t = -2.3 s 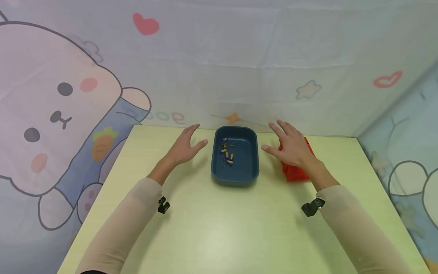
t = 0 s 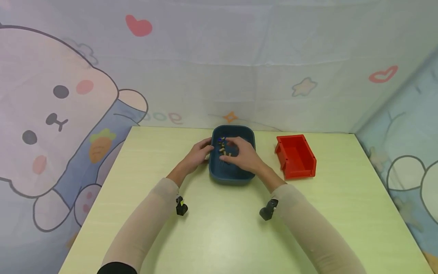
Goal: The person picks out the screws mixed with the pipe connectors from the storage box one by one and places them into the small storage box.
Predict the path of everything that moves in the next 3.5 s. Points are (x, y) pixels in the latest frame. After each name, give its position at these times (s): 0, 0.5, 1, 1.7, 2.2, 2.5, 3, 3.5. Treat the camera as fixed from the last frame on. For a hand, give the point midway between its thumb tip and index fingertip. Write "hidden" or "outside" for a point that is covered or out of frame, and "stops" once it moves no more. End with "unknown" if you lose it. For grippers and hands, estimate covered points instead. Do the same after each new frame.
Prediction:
right hand: (222, 147) (220, 154) (219, 158) (218, 158) (218, 161) stops

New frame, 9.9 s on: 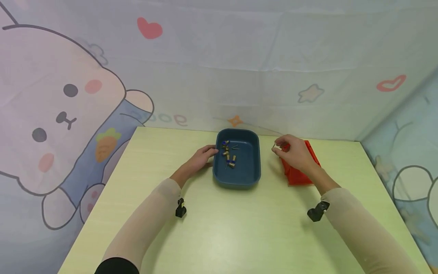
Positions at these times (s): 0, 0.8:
small metal screw: (273, 146) (287, 147)
right hand: (269, 146) (282, 147)

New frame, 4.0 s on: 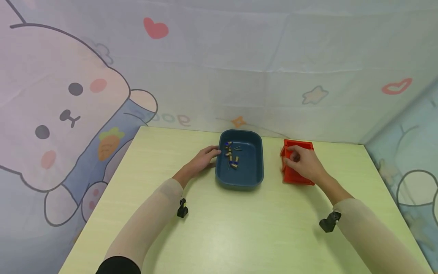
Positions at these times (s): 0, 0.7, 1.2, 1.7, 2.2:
right hand: (280, 153) (279, 153) (269, 152) (255, 150) (250, 151)

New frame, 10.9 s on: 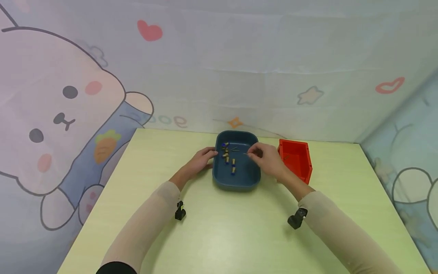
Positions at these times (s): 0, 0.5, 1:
small metal screw: (246, 154) (252, 151) (257, 151)
right hand: (245, 154) (251, 152) (255, 151)

